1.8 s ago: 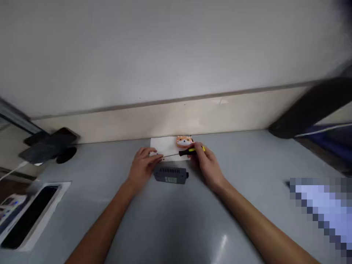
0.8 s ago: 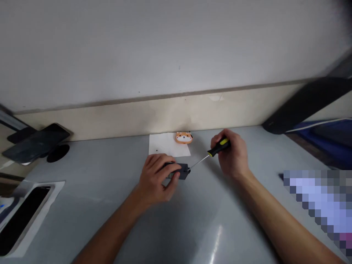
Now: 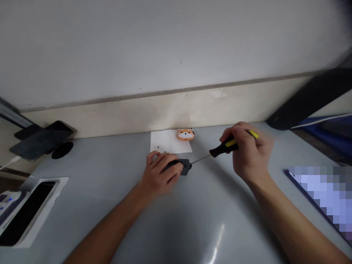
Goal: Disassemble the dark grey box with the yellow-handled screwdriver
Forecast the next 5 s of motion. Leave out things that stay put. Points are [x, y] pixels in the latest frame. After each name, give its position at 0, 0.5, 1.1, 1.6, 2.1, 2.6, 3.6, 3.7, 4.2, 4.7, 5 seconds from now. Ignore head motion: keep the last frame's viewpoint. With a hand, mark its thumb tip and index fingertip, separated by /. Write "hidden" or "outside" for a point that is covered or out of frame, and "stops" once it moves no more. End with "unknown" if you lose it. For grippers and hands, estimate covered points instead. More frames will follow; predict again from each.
black and yellow screwdriver: [225, 147] [226, 149] [220, 149] [217, 141] [195, 139] [190, 141] [215, 132] [218, 132] [206, 138] [202, 140] [201, 141]
dark grey box with circuit board: [176, 166] [175, 166] [176, 167] [176, 167] [183, 172] [179, 172] [184, 170] [184, 170] [180, 167] stops
left hand: [176, 167]/[182, 169] [180, 170]/[186, 170] [181, 169]/[185, 170] [178, 170]/[187, 169] [180, 179]/[194, 174] [171, 167]/[174, 163] [175, 178]/[176, 164] [175, 174]/[177, 164] [166, 157]/[169, 170] [168, 172]/[166, 151] [174, 178]/[168, 158]
right hand: [229, 128]/[223, 142] [230, 129]/[224, 146] [217, 143]/[219, 133] [212, 133]/[211, 136] [199, 131]/[195, 142] [193, 134]/[189, 143] [225, 120]/[214, 127] [230, 121]/[216, 128] [217, 128]/[205, 135] [210, 131]/[200, 136] [209, 132]/[199, 137]

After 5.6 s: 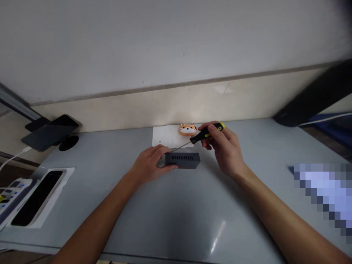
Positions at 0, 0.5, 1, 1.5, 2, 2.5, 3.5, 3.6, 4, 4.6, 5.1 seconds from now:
black and yellow screwdriver: [202, 134] [203, 133] [204, 133] [186, 137] [197, 130] [218, 130] [216, 131] [216, 132] [220, 130] [223, 128] [225, 127]
dark grey box with circuit board: [182, 160] [182, 160] [182, 160] [182, 159] [174, 156] [176, 156] [177, 157] [178, 157] [176, 157] [172, 157] [177, 161]
left hand: [177, 167]/[170, 153] [176, 167]/[169, 157] [175, 165]/[169, 160] [173, 164]/[168, 160] [166, 159]/[163, 156] [172, 158]/[177, 149] [178, 160]/[184, 150] [178, 161]/[185, 150] [176, 161]/[185, 152] [168, 157]/[168, 152] [171, 154]/[171, 151]
right hand: [209, 125]/[200, 131] [208, 124]/[201, 130] [211, 122]/[203, 130] [190, 134]/[184, 133] [205, 125]/[198, 127] [229, 121]/[222, 125] [224, 124]/[221, 128] [224, 124]/[220, 127] [230, 122]/[224, 126] [234, 122]/[227, 124] [238, 120]/[232, 122]

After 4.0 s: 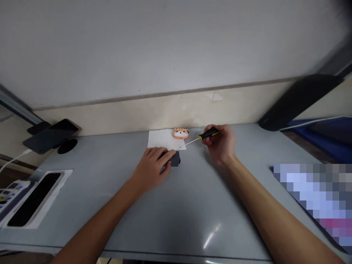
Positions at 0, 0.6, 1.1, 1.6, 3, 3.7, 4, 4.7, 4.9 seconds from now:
black and yellow screwdriver: [207, 133] [210, 132] [211, 130] [202, 150] [194, 158] [200, 153] [198, 149] [195, 142] [196, 141]
dark grey box with circuit board: [169, 158] [165, 159] [170, 162] [172, 166] stops
left hand: [168, 161]/[176, 153] [161, 158]/[162, 153] [164, 156]/[165, 153] [164, 155]/[168, 157] [163, 155]/[165, 158] [178, 178]/[179, 168] [174, 169]/[175, 170] [156, 143]/[157, 142] [156, 144]/[158, 143]
right hand: [215, 126]/[211, 130] [218, 126]/[213, 128] [221, 125]/[217, 127] [202, 145]/[198, 148] [190, 163]/[190, 165] [198, 152]/[195, 156] [199, 144]/[195, 147] [197, 133]/[194, 139] [199, 132]/[195, 138]

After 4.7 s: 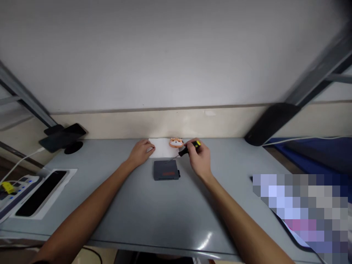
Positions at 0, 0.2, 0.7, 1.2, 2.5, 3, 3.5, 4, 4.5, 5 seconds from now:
black and yellow screwdriver: [186, 150] [186, 149] [187, 148] [184, 150] [177, 166] [173, 153] [171, 154] [169, 155] [171, 154] [180, 148]
dark grey box with circuit board: [166, 170] [166, 170] [166, 170] [163, 178] [155, 188] [155, 191] stops
left hand: [154, 149]/[155, 149] [154, 150]/[155, 150] [153, 164]/[155, 159] [156, 171]/[160, 162] [156, 173]/[160, 171] [152, 164]/[153, 164] [154, 165]/[156, 166] [152, 163]/[153, 165] [152, 165]/[153, 167] [157, 152]/[157, 153]
right hand: [188, 143]/[185, 147] [189, 142]/[186, 147] [189, 142]/[187, 146] [186, 143]/[185, 148] [175, 160]/[175, 164] [173, 151]/[172, 152] [171, 150]/[170, 152] [170, 151]/[169, 152] [171, 150]/[170, 151] [182, 142]/[180, 145]

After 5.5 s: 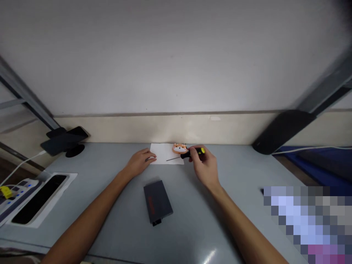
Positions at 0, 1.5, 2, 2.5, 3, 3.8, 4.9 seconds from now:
black and yellow screwdriver: [188, 154] [193, 169] [178, 174] [194, 161] [191, 163] [190, 162] [187, 162]
dark grey box with circuit board: [158, 202] [170, 180] stops
left hand: [155, 160]/[157, 160] [167, 196]/[173, 168] [168, 201]/[172, 168] [165, 198]/[173, 169] [172, 188]/[175, 171] [170, 188]/[174, 172] [170, 188]/[173, 176]
right hand: [191, 148]/[189, 151] [187, 163]/[191, 172] [172, 171]/[172, 174] [193, 155]/[193, 161] [188, 157]/[189, 162] [188, 156]/[189, 161] [183, 158]/[183, 160]

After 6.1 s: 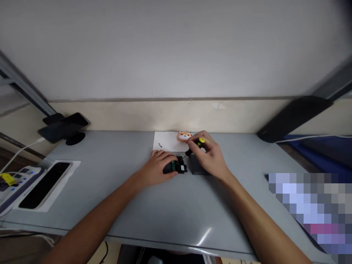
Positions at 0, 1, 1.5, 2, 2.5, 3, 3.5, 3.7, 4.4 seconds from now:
right hand: [190, 143]/[188, 144] [205, 133]/[200, 139] [205, 131]/[201, 138] [207, 130]/[201, 138] [210, 132]/[203, 138] [211, 133]/[202, 140] [210, 133]/[203, 143] [210, 133]/[203, 143] [208, 135]/[202, 144]

